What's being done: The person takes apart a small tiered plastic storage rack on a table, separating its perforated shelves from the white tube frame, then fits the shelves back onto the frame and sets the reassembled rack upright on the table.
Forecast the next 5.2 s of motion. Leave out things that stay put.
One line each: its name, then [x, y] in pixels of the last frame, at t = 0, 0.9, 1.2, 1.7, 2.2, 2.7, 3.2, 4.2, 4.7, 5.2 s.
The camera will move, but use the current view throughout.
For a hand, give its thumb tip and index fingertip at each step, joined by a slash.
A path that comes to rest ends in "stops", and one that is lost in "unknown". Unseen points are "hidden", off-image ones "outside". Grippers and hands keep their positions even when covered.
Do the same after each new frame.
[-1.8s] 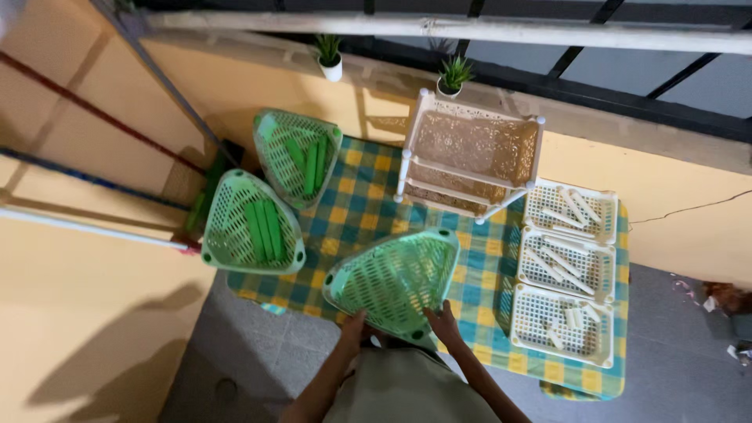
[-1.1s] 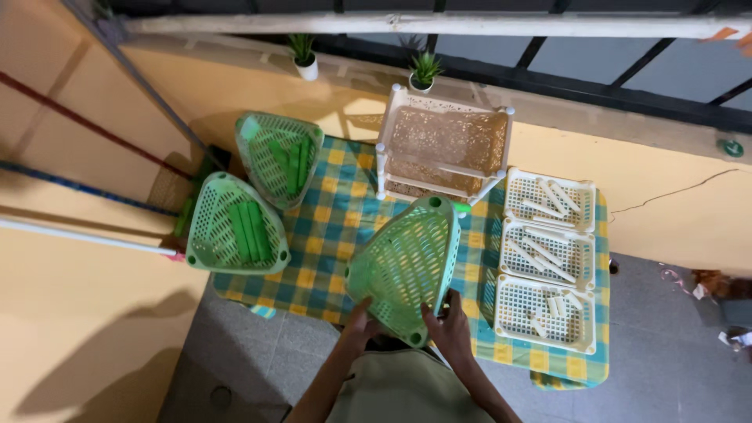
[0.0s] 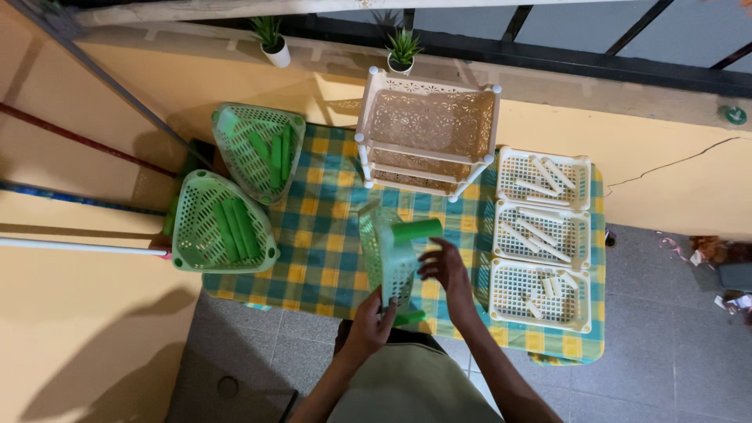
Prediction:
green triangular perforated basket: [387, 258] [374, 249] [375, 248] [375, 251] [375, 251] [387, 251] [387, 250] [382, 253] stops
short green plastic leg: [417, 229] [403, 278] [405, 286] [401, 288] [398, 293] [408, 296] [407, 297] [403, 310] [407, 312] [399, 313]
short green plastic leg: hidden [374, 203] [377, 204] [379, 207] [379, 207] [398, 207] [403, 204] [397, 205] [402, 209] [394, 203]
left hand: [393, 303]/[396, 289] [378, 278]/[379, 272] [382, 278]/[382, 277] [373, 279]/[372, 275] [371, 278]/[368, 270] [380, 276]/[381, 269] [377, 276]/[380, 267] [371, 287]/[367, 279] [371, 291]/[373, 287] [367, 295]/[368, 284]
right hand: [451, 251]/[431, 248] [398, 270]/[398, 275] [403, 276]/[404, 284] [402, 275]/[404, 286] [402, 275]/[405, 287] [413, 277]/[413, 289] [411, 278]/[409, 291] [409, 292]/[407, 303] [409, 296]/[407, 306] [404, 297]/[403, 305]

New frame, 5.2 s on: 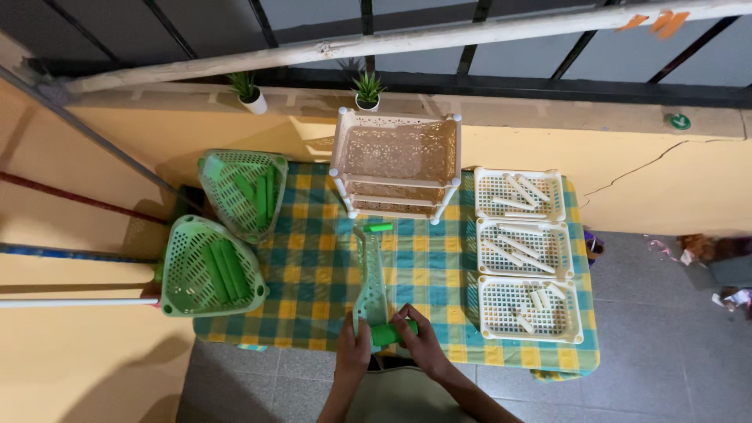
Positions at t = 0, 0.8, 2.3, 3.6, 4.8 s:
green triangular perforated basket: [371, 282] [348, 289] [344, 290] [298, 292] [305, 280]
short green plastic leg: [391, 333] [448, 281] [448, 294] [441, 285] [441, 285]
short green plastic leg: [380, 228] [353, 226] [350, 231] [331, 215] [310, 262]
short green plastic leg: hidden [377, 325] [376, 328] [312, 321] [331, 235]
left hand: [361, 320]/[362, 310] [340, 318]/[344, 307] [334, 316]/[338, 309] [275, 348]/[287, 326] [305, 244]/[318, 245]
right hand: [397, 318]/[397, 327] [447, 279]/[448, 277] [437, 294]/[444, 285] [371, 254]/[360, 227] [319, 260]/[312, 249]

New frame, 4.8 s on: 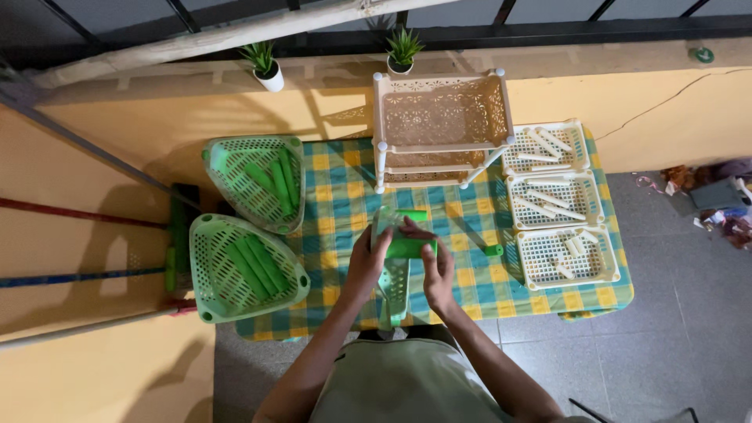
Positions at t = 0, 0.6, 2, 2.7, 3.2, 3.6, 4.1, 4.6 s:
green triangular perforated basket: [392, 268] [387, 231] [379, 237] [380, 213] [336, 227] [365, 241] [379, 252] [377, 258]
short green plastic leg: [411, 248] [408, 267] [394, 286] [408, 279] [444, 274] [482, 224] [484, 218] [487, 211]
short green plastic leg: [411, 216] [399, 194] [415, 194] [419, 169] [375, 150] [388, 153] [398, 167] [397, 168]
left hand: [389, 230]/[394, 230] [385, 252]/[386, 254] [377, 268]/[375, 256] [380, 253]/[373, 230] [290, 263]/[289, 257] [320, 294]/[312, 280] [349, 306]/[338, 296] [349, 321]/[336, 317]
right hand: [425, 244]/[407, 234] [406, 260]/[403, 271] [387, 297]/[391, 299] [405, 287]/[405, 291] [444, 277]/[447, 274] [479, 223]/[481, 218] [484, 213]/[481, 209] [480, 219]/[481, 206]

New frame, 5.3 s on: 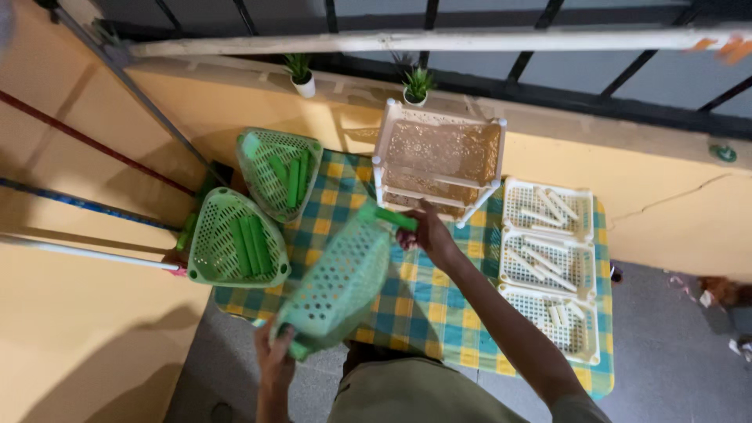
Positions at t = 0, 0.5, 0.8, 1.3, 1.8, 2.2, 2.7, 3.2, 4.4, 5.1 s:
green triangular perforated basket: [337, 280] [335, 318] [333, 306] [350, 262] [359, 260] [362, 258] [368, 257] [375, 265] [386, 262] [372, 281]
short green plastic leg: [397, 220] [366, 271] [351, 291] [364, 287] [372, 282] [378, 282] [384, 281] [391, 293] [413, 305] [435, 285]
left hand: [286, 331]/[289, 314] [320, 331]/[322, 326] [327, 273]/[332, 281] [342, 270]/[340, 268] [350, 268]/[341, 261] [353, 264]/[346, 258] [362, 263]/[354, 257] [368, 274]/[363, 277] [387, 285]/[381, 289] [411, 306]/[401, 298]
right hand: [424, 203]/[398, 221] [370, 266]/[363, 266] [357, 292]/[351, 287] [355, 290]/[364, 289] [364, 287]/[369, 289] [371, 283]/[372, 284] [379, 282]/[381, 284] [386, 295]/[385, 296] [414, 299]/[412, 306] [444, 276]/[432, 291]

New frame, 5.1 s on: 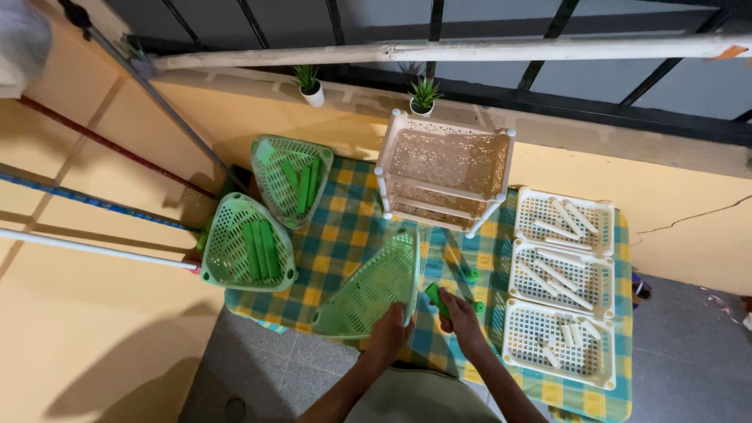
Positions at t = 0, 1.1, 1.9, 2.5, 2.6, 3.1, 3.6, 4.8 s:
short green plastic leg: [477, 307] [477, 307] [477, 307] [477, 307] [477, 307] [476, 308] [465, 304] [406, 291]
short green plastic leg: [437, 298] [391, 335] [389, 307] stops
left hand: [412, 319]/[402, 309] [390, 367]/[384, 338] [393, 367]/[386, 334] [395, 366]/[387, 334] [395, 367]/[388, 335] [389, 368]/[385, 339] [360, 350]/[355, 327] [323, 321]/[329, 303]
right hand: [445, 290]/[433, 305] [382, 341]/[387, 332] [386, 318]/[388, 312] [473, 319]/[496, 303] [469, 319]/[499, 301] [464, 303]/[497, 284] [462, 297]/[486, 284] [423, 295]/[433, 285]

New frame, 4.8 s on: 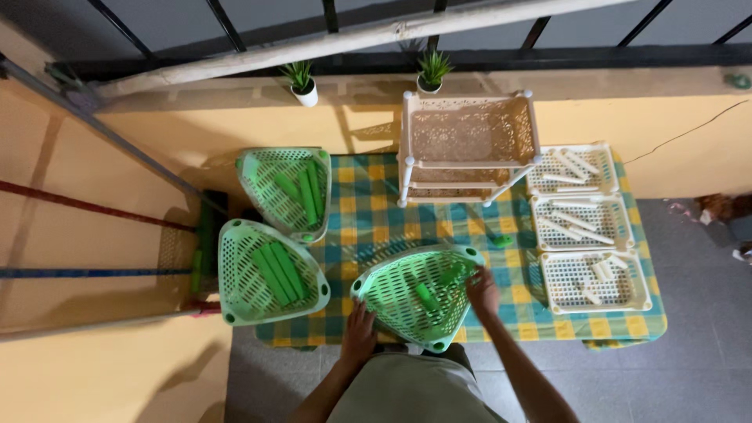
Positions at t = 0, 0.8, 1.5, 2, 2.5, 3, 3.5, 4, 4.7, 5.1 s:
green triangular perforated basket: [417, 293] [422, 294] [422, 292] [422, 291] [423, 291] [418, 293] [422, 292] [408, 288] [386, 273] [373, 272]
short green plastic leg: [502, 241] [502, 243] [496, 255] [437, 289] [401, 287] stops
left hand: [376, 326]/[376, 306] [393, 319]/[359, 307] [410, 321]/[379, 315] [417, 324]/[378, 314] [418, 321]/[381, 311] [407, 319]/[377, 301] [372, 282]/[366, 278] [305, 285]/[299, 289] [295, 295]/[270, 296] [287, 299]/[268, 301]
right hand: [468, 272]/[475, 260] [493, 237]/[509, 209] [500, 246]/[504, 240] [444, 288]/[441, 274] [430, 286]/[427, 258] [448, 274]/[447, 241] [465, 290]/[468, 279] [449, 291]/[453, 280] [420, 289]/[426, 279] [405, 281]/[412, 269]

